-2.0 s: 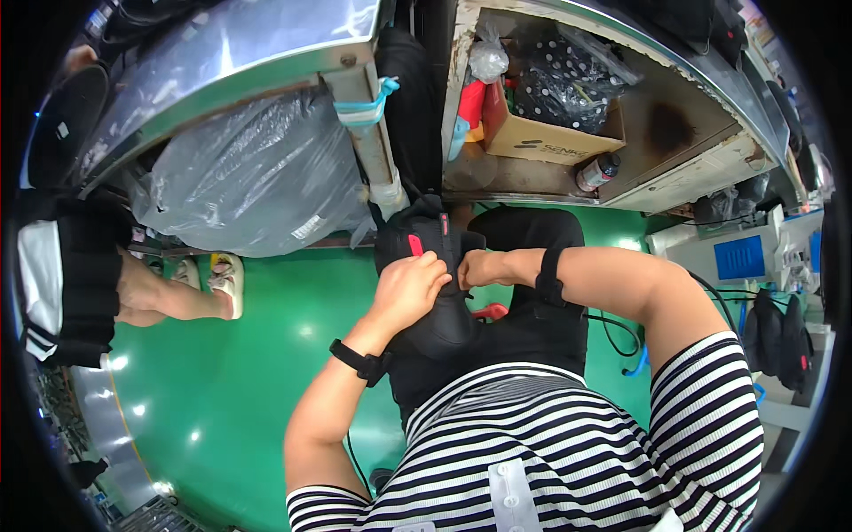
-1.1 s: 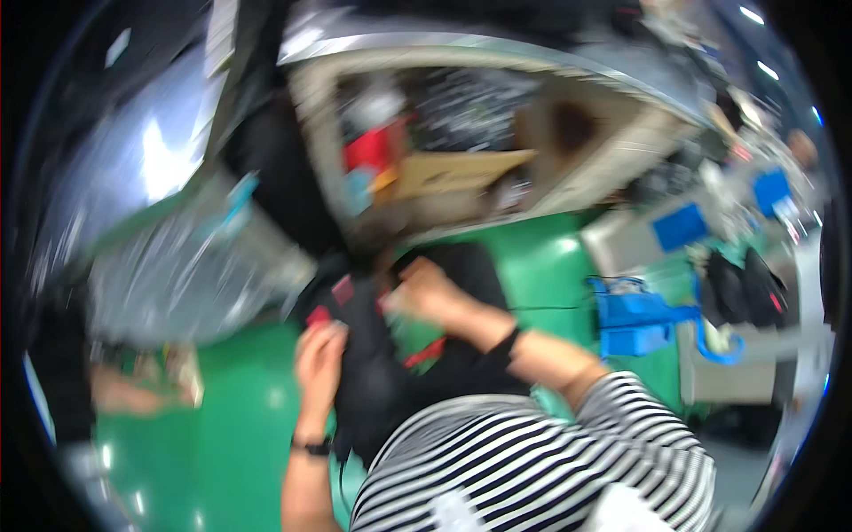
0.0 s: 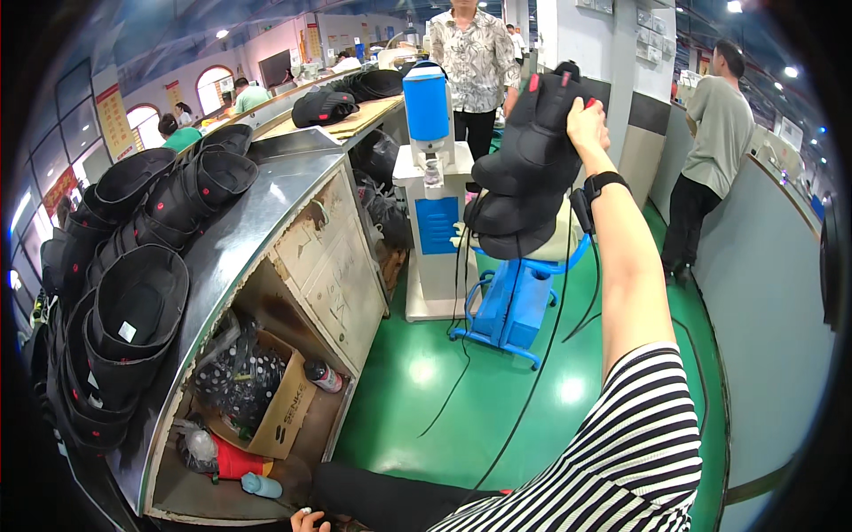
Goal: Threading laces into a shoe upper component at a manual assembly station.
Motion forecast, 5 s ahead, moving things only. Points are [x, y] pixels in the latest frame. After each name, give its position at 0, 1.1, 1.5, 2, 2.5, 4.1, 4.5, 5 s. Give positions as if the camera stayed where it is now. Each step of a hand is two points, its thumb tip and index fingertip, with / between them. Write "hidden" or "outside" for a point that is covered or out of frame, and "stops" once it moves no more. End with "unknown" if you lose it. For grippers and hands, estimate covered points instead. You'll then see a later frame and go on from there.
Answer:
black shoe upper with red tabs: [220, 180] [220, 180] [220, 180] [182, 199] outside outside stops
black shoelace: hidden hidden hidden hidden hidden [400, 527] outside outside
left hand: [328, 523]/[322, 514] outside outside outside outside unknown
right hand: [575, 100]/[597, 105] [508, 134]/[496, 126] [213, 321]/[197, 299] [133, 260]/[144, 262] outside [403, 503]/[407, 502] outside [298, 475]/[290, 479]

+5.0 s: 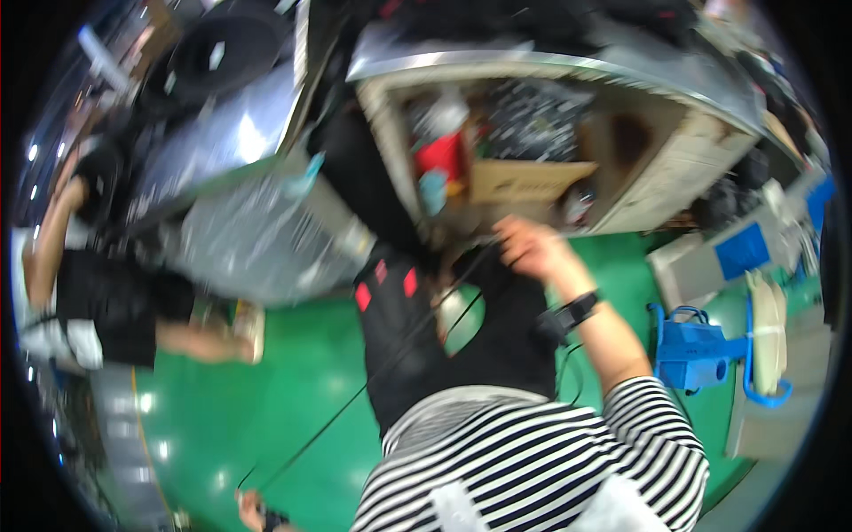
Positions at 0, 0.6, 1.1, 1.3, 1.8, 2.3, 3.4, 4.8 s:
black shoelace: [373, 382] [521, 384] [459, 418] [454, 419] [432, 422] stops
left hand: [238, 491]/[239, 487] [266, 478]/[274, 476] [397, 334]/[379, 309] [407, 339]/[404, 326] [367, 338]/[369, 329] [379, 344]/[376, 346] [384, 344]/[386, 328] [382, 323]/[377, 323]
right hand: [517, 229]/[505, 223] [708, 199]/[706, 194] [443, 326]/[440, 323] [437, 328]/[435, 329] [434, 331]/[432, 327] [427, 331]/[430, 325] [437, 328]/[428, 314] [408, 303]/[412, 305]

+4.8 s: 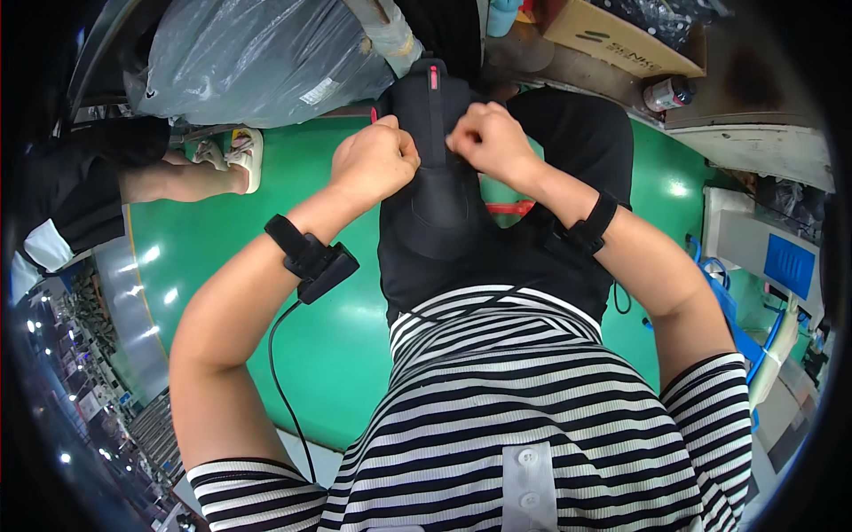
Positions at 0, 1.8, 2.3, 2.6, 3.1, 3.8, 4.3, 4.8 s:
black shoe upper with red tabs: [434, 160] [440, 153] [440, 153] [434, 155] [438, 153] [434, 165] [441, 158] [452, 167]
black shoelace: [459, 315] [440, 162] [442, 190] [442, 186] [444, 176] [440, 179] [443, 173] [433, 167]
left hand: [413, 163]/[407, 161] [270, 190]/[288, 169] [222, 322]/[224, 317] [348, 188]/[345, 186] [400, 175]/[395, 179] [402, 170]/[396, 181] [403, 166]/[408, 146] [397, 176]/[391, 156]

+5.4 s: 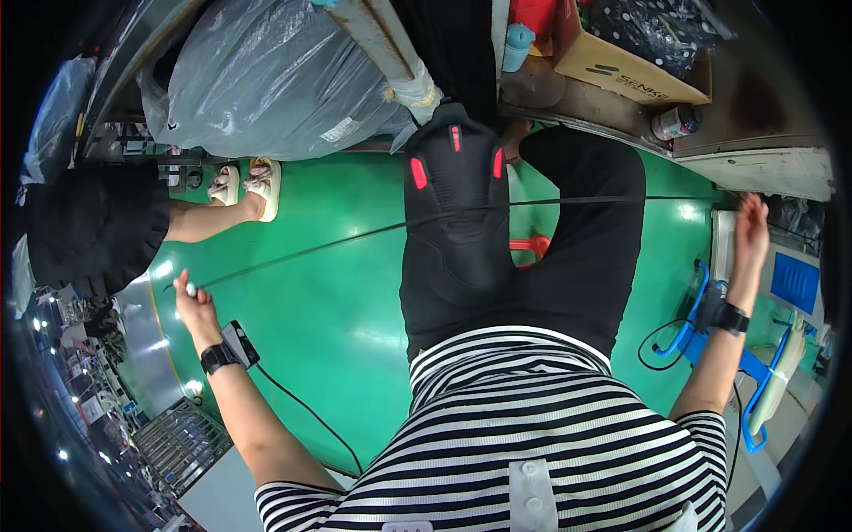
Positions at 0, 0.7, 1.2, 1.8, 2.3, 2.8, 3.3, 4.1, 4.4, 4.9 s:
black shoe upper with red tabs: [459, 199] [461, 204] [461, 200] [457, 212] [455, 199] [443, 205] [441, 208] [448, 205] [449, 202] [461, 207]
black shoelace: [463, 211] [462, 217] [463, 218] [455, 220] [478, 217] [474, 213] [474, 210] [476, 218] stops
left hand: [191, 260]/[196, 254] [408, 206]/[409, 209] [426, 201]/[421, 194] [415, 201]/[406, 189] [445, 165]/[432, 158] [440, 186]/[438, 175] [442, 184]/[438, 165] [452, 190]/[455, 184] [445, 184]/[443, 178] [460, 187]/[463, 165]
right hand: [756, 203]/[751, 197] [507, 192]/[512, 194] [509, 192]/[505, 173] [485, 195]/[497, 191] [458, 317]/[469, 307] [488, 251]/[489, 253] [500, 235]/[497, 241] [508, 201]/[506, 200] [511, 200]/[510, 201] [502, 190]/[500, 191]

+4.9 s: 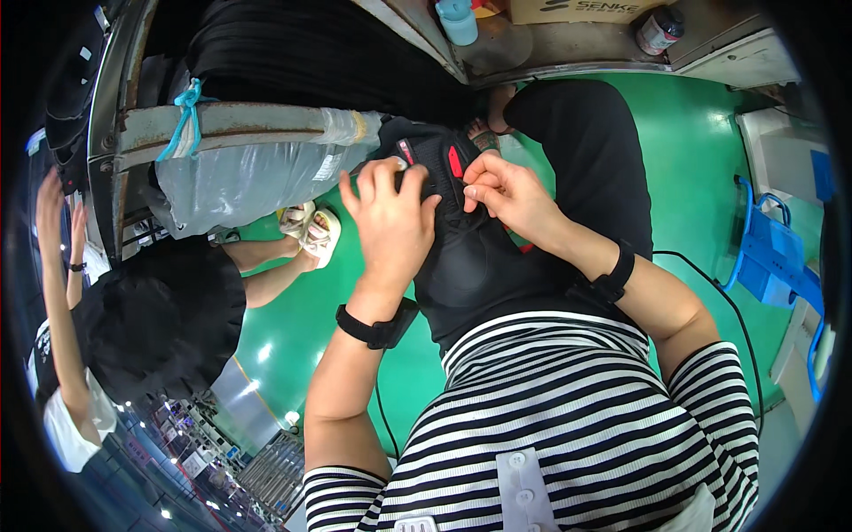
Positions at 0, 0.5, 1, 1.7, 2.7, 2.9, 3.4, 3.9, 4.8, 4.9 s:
black shoe upper with red tabs: [447, 210] [436, 210] [446, 212] [432, 215] [413, 208] [413, 208] [430, 211] stops
black shoelace: [458, 219] [442, 211] [459, 218] [442, 223] [425, 201] [415, 195] [437, 218] [443, 210] [433, 216] [433, 216]
left hand: [429, 196]/[421, 176] [408, 179]/[403, 171] [430, 199]/[425, 191] [414, 167]/[410, 163] [386, 198]/[379, 195] [296, 228]/[299, 221] [406, 248]/[403, 232] [415, 260]/[423, 236] [318, 274]/[306, 261] [361, 259]/[345, 242]
right hand: [469, 187]/[469, 187] [445, 172]/[450, 167] [469, 182]/[473, 176] [441, 187]/[441, 183] [448, 158]/[449, 153] [611, 55]/[608, 62] [482, 195]/[471, 180] [480, 199]/[483, 194] [466, 216]/[477, 202] [463, 219]/[474, 204]

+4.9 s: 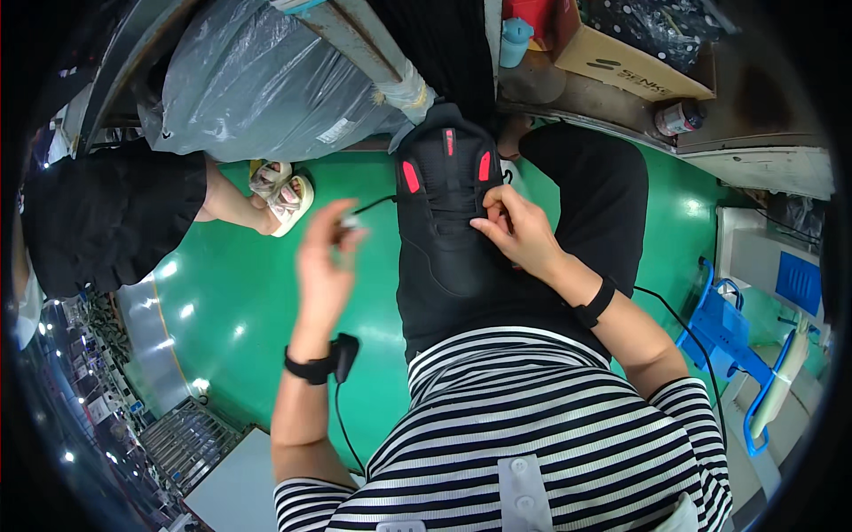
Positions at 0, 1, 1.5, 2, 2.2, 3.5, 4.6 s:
left hand: [361, 232]/[350, 209] [390, 214]/[382, 197] [399, 189]/[394, 181] [407, 188]/[409, 182] [415, 187]/[415, 182] [418, 184]/[415, 180] [404, 195]/[404, 171]
right hand: [477, 222]/[492, 211] [667, 160]/[662, 150] [499, 178]/[500, 175] [497, 177]/[501, 170] [497, 167]/[491, 151] [468, 160]/[470, 164] [422, 186]/[424, 187]

